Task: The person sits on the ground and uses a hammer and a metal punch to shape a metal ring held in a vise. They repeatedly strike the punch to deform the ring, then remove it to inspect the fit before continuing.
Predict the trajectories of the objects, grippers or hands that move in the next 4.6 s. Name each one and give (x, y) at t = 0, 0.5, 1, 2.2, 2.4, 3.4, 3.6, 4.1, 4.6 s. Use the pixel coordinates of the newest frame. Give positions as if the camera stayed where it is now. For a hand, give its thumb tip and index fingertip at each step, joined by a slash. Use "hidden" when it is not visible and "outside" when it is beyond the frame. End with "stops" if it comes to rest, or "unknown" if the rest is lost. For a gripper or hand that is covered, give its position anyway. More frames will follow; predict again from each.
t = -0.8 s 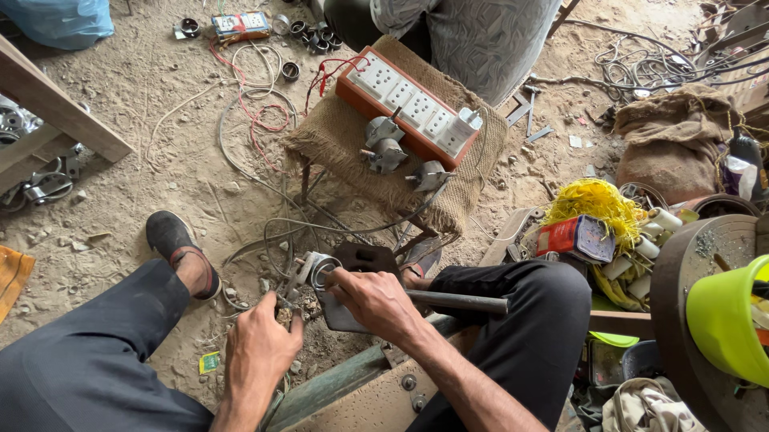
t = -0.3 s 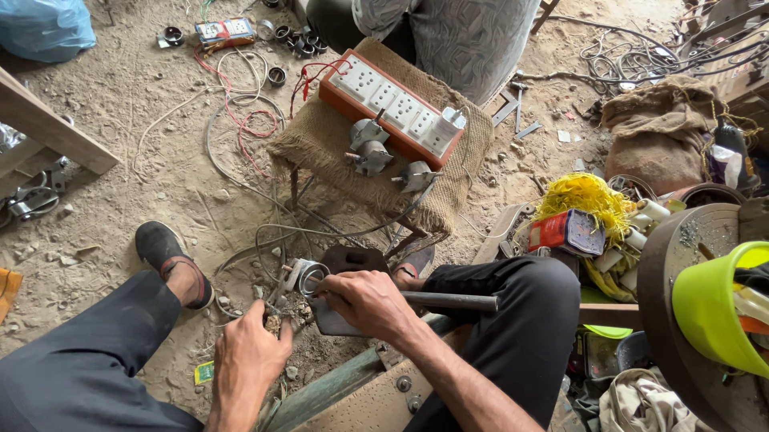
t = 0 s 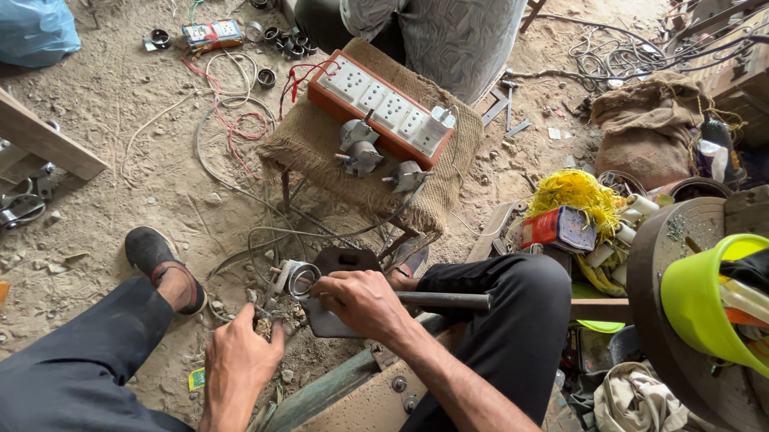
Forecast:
metal ring clamp: (300, 281) (304, 284) (300, 278) (301, 278) (302, 281) (297, 265) (297, 263) (306, 272) (319, 281)
metal pliers: (266, 306) (267, 309) (270, 314) (280, 321) (280, 323) (277, 303) (278, 304) (287, 305) (293, 302)
left hand: (281, 321)/(258, 319) (280, 323)/(260, 322) (293, 320)/(273, 317) (302, 323)/(297, 338) (304, 326)/(299, 339) (287, 315)/(270, 315) (293, 314)/(278, 316) (300, 317)/(279, 310) (304, 322)/(287, 319)
right hand: (320, 302)/(315, 293) (319, 300)/(316, 291) (321, 294)/(323, 289) (326, 301)/(306, 287) (324, 301)/(310, 291) (376, 300)/(399, 283) (370, 296)/(388, 281) (323, 295)/(324, 282) (330, 298)/(330, 293)

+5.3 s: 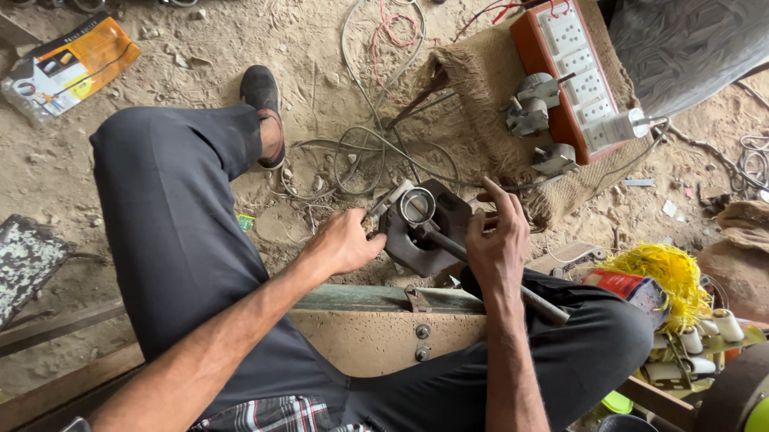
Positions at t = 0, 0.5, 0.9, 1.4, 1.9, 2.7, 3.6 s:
right hand: (482, 208)/(488, 181) (436, 218)/(444, 216) (442, 215)/(448, 216) (443, 206)/(450, 212) (422, 217)/(429, 205) (409, 227)/(418, 218) (408, 229)/(417, 218)

